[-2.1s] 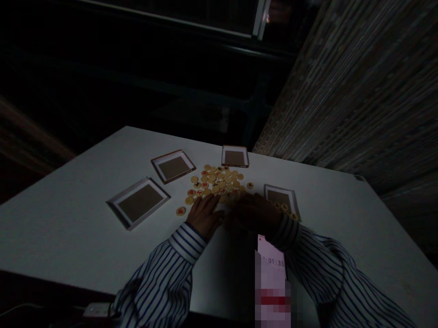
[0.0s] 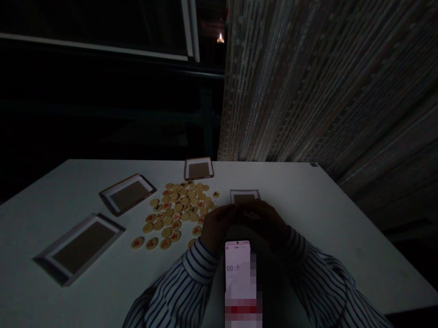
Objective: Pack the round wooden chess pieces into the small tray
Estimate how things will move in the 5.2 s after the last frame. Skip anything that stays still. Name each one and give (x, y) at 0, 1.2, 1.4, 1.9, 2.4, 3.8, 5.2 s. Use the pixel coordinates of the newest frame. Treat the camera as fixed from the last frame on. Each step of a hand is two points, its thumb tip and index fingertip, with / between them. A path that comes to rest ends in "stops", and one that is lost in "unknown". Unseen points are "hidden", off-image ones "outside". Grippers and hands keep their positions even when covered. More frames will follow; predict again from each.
small bunch of round wooden chess pieces: (250, 215) (263, 205) (263, 205) (265, 205) (265, 205) hidden hidden
left hand: (238, 211)/(239, 207) (230, 212)/(232, 210) (230, 213)/(233, 210) (231, 213)/(233, 211) (230, 212)/(232, 211) (181, 211)/(184, 208) (161, 216)/(166, 211)
right hand: (242, 218)/(237, 210) (259, 209)/(258, 203) (259, 210)/(258, 203) (261, 210)/(258, 204) (261, 211)/(257, 204) (229, 206)/(226, 204) (187, 234)/(186, 227)

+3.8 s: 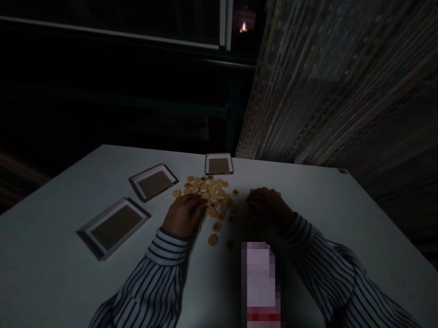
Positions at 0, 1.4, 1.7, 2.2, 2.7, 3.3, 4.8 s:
round wooden chess piece: hidden hidden hidden hidden hidden (214, 190) (250, 225)
left hand: (204, 205)/(206, 201) (185, 207)/(189, 202) (188, 208)/(193, 205) (187, 208)/(192, 205) (187, 208)/(192, 204) (188, 208)/(193, 205) (238, 223)/(239, 215)
right hand: (250, 205)/(247, 203) (208, 228)/(206, 220) (217, 205)/(216, 202) (215, 204)/(214, 202) (213, 201)/(211, 199) (214, 203)/(214, 201) (243, 228)/(240, 222)

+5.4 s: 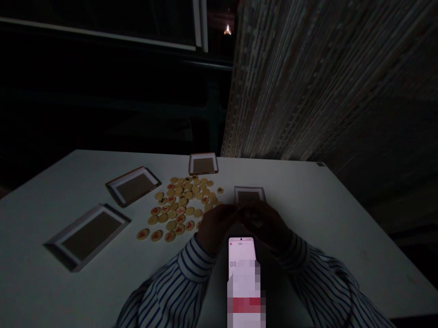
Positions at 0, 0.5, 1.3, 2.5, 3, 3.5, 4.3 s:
round wooden chess piece: (252, 219) (255, 211) (268, 196) (267, 196) (267, 196) (264, 200) (266, 201)
left hand: (239, 213)/(240, 210) (247, 210)/(250, 208) (237, 215)/(239, 212) stops
right hand: (243, 222)/(240, 212) (252, 217)/(246, 207) (264, 199)/(262, 196) (264, 199)/(261, 197) (264, 200)/(259, 195) (267, 204)/(263, 199) (265, 206)/(261, 202)

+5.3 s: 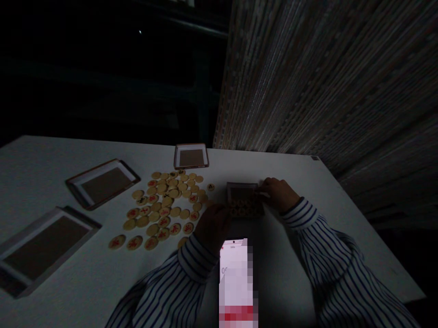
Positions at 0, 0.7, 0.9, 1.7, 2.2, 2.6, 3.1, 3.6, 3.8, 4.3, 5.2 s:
round wooden chess piece with dark character: (211, 187) (211, 187) (211, 187) (211, 187) (211, 187) (213, 184) (220, 182) (243, 194) (248, 197) (259, 192) hidden
left hand: (229, 215)/(232, 214) (228, 216)/(232, 213) (228, 215)/(231, 213) (203, 188)/(205, 181) (211, 188)/(208, 186) (211, 184)/(210, 183) (225, 187)/(220, 181) (241, 192)/(239, 189) (244, 193)/(244, 193) (230, 199)/(232, 197) (229, 203)/(229, 199)
right hand: (259, 196)/(255, 191) (258, 196)/(256, 195) (257, 196)/(256, 195) (225, 184)/(222, 180) (217, 188)/(214, 186) (218, 185)/(213, 184) (223, 183)/(222, 182) (242, 199)/(236, 191) (246, 203)/(242, 192) (256, 195)/(253, 187) (250, 196)/(248, 192)

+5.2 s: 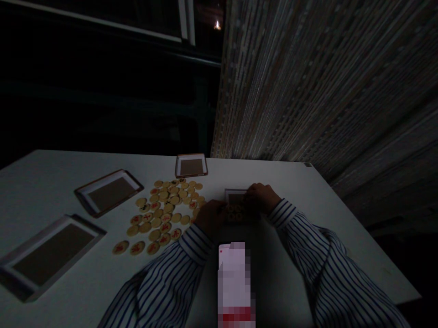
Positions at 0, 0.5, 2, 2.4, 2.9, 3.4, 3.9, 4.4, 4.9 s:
left hand: (227, 208)/(227, 204) (226, 208)/(227, 205) (224, 209)/(225, 205) (220, 208)/(221, 204) (209, 209)/(212, 207) (164, 212)/(167, 209) (124, 228)/(127, 224) (121, 225)/(126, 222) (115, 225)/(123, 223)
right hand: (247, 202)/(245, 198) (245, 201)/(245, 200) (248, 199)/(247, 199) (255, 199)/(252, 196) (252, 199)/(250, 198) (244, 200)/(245, 200) (230, 210)/(232, 210) (203, 212)/(204, 212) (169, 215)/(167, 212)

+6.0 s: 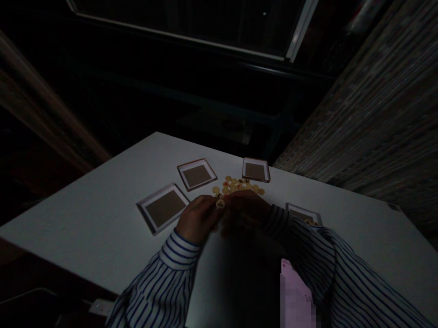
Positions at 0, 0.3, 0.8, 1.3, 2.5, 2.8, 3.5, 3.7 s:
round wooden chess piece with dark character: (220, 204) (200, 202) (202, 206) (202, 208) hidden hidden hidden hidden
left hand: (220, 210)/(220, 200) (201, 204)/(198, 201) (201, 209)/(200, 206) (199, 212)/(200, 205) (220, 211)/(220, 204) (220, 210)/(220, 204) (224, 212)/(225, 204) (225, 206)/(226, 202)
right hand: (226, 202)/(222, 206) (239, 206)/(235, 204) (236, 212)/(236, 211) (237, 209)/(236, 209) (242, 202)/(240, 195) (244, 200)/(241, 196) (248, 204)/(247, 203) (248, 208)/(246, 207)

